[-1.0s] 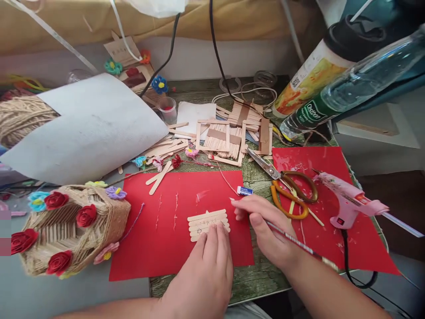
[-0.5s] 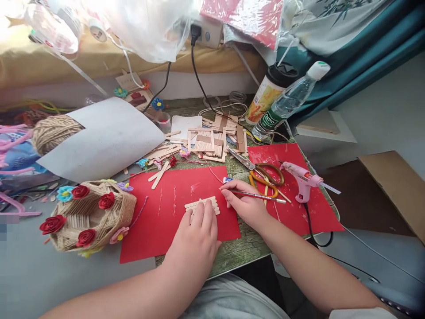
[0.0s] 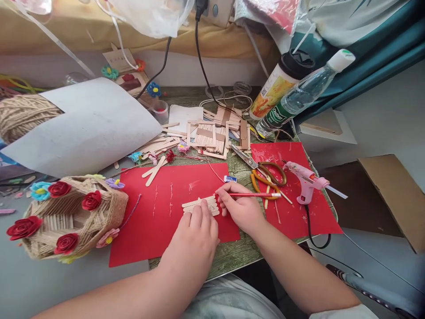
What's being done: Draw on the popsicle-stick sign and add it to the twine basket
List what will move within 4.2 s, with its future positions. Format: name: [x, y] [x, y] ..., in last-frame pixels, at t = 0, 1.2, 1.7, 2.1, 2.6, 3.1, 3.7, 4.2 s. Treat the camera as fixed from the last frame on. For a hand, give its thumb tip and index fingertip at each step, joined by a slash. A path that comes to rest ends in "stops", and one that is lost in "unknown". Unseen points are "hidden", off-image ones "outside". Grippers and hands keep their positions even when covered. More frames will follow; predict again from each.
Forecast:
red pencil: [247, 195] [248, 201] stops
left hand: [217, 237]/[211, 213] [207, 238]/[210, 213] stops
right hand: [221, 190]/[219, 196] [217, 194]/[220, 204] stops

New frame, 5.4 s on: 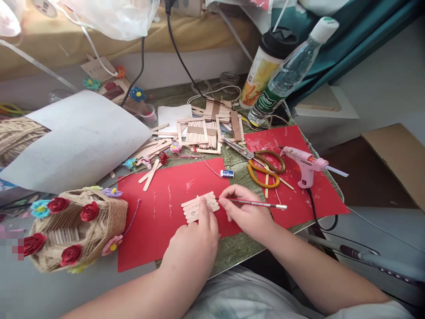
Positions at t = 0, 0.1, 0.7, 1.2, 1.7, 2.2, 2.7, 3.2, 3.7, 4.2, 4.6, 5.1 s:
red pencil: [255, 203] [249, 208] [245, 209] [248, 207] [244, 207] [250, 201] [247, 200] [248, 199] [254, 199] [242, 189] [232, 223] [226, 218]
small blue and white eraser: [227, 174] [227, 174] [227, 174] [227, 174] [227, 174] [227, 174] [227, 174] [227, 174] [227, 174] [226, 173] [214, 197] [210, 194]
left hand: [210, 233]/[209, 208] [210, 233]/[209, 208] [210, 233]/[210, 208] [212, 233]/[209, 208] [213, 234]/[209, 209] [212, 233]/[209, 209] [212, 233]/[208, 209] [213, 233]/[209, 208] [213, 232]/[208, 208] [213, 232]/[209, 209] [204, 238]/[211, 210] [204, 239]/[212, 211]
right hand: [221, 198]/[220, 200] [221, 202]/[220, 204] [219, 202]/[218, 205] [221, 199]/[219, 203] [220, 200]/[220, 204] [225, 195]/[226, 196] [222, 194]/[222, 201] [221, 193]/[222, 200] [226, 191]/[225, 195] [232, 178]/[228, 171] [217, 200]/[210, 199] [212, 199]/[208, 202]

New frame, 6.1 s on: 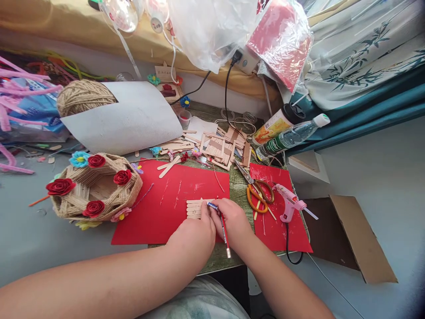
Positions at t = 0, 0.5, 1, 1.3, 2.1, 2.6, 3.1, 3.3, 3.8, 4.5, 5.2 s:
red pencil: [224, 229] [229, 222] [230, 218] [227, 227] [231, 227] [232, 227] [228, 224] [231, 221] [231, 225] [255, 212] [248, 200]
small blue and white eraser: [212, 206] [215, 201] [216, 198] [214, 204] [214, 204] [215, 203] [211, 202] [214, 199] [211, 203] [240, 181] [240, 181]
right hand: [215, 207]/[212, 207] [214, 205]/[211, 206] [215, 205]/[211, 204] [215, 205]/[210, 205] [216, 205]/[211, 206] [215, 206]/[211, 206] [215, 205]/[211, 206] [216, 203]/[212, 204] [214, 206]/[210, 206] [237, 195]/[228, 192] [224, 195]/[222, 201]

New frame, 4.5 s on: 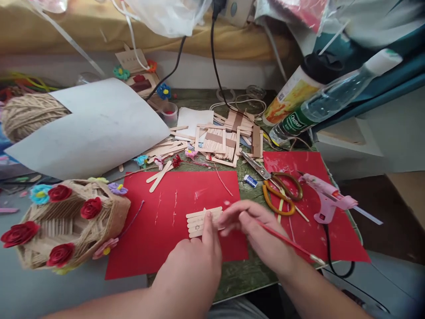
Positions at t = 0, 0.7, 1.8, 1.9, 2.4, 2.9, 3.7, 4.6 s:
red pencil: [276, 234] [264, 210] [264, 209] [264, 209] [264, 212] [263, 214] [267, 212] [262, 212]
left hand: [207, 256]/[216, 228] [210, 256]/[217, 229] [214, 263]/[217, 229] [214, 263]/[217, 228] [215, 261]/[218, 228] [212, 260]/[217, 229] [213, 263]/[217, 229] [215, 264]/[218, 228]
right hand: [245, 208]/[233, 205] [229, 206]/[228, 213] [226, 208]/[230, 216] [226, 208]/[230, 216] [227, 208]/[230, 217] [224, 209]/[230, 218] [226, 208]/[231, 217] [223, 209]/[227, 217]

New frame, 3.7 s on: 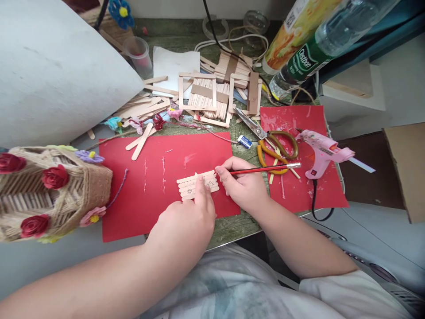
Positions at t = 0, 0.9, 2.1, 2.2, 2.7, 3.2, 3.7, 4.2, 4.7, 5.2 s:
red pencil: [259, 169] [254, 171] [255, 169] [255, 168] [250, 171] [239, 204] [234, 198] [232, 198] [225, 200] [231, 202]
small blue and white eraser: [244, 141] [244, 141] [244, 141] [244, 141] [243, 143] [220, 175] [217, 178] [215, 176] [209, 174] [215, 174]
left hand: [206, 221]/[209, 192] [207, 221]/[210, 191] [205, 218]/[209, 193] [202, 219]/[208, 194] [194, 220]/[208, 193] [192, 220]/[206, 194] [192, 225]/[207, 197] [196, 221]/[207, 197] stops
right hand: [216, 169]/[221, 179] [213, 170]/[218, 179] [214, 170]/[221, 178] [213, 170]/[220, 178] [240, 150]/[243, 139] [221, 179]/[214, 177] [218, 178]/[207, 179] [218, 177]/[207, 178] [217, 179]/[205, 178] [223, 176]/[207, 173]

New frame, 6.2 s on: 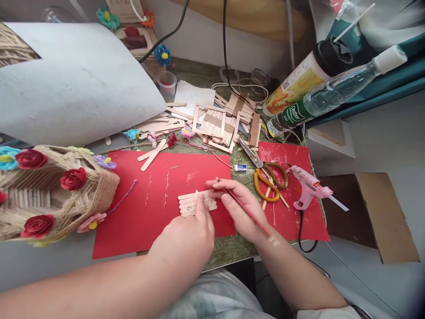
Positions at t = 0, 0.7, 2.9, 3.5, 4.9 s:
red pencil: [246, 211] [241, 216] [254, 195] stops
right hand: [228, 194]/[219, 187] [226, 197]/[217, 189] [217, 190]/[220, 199] stops

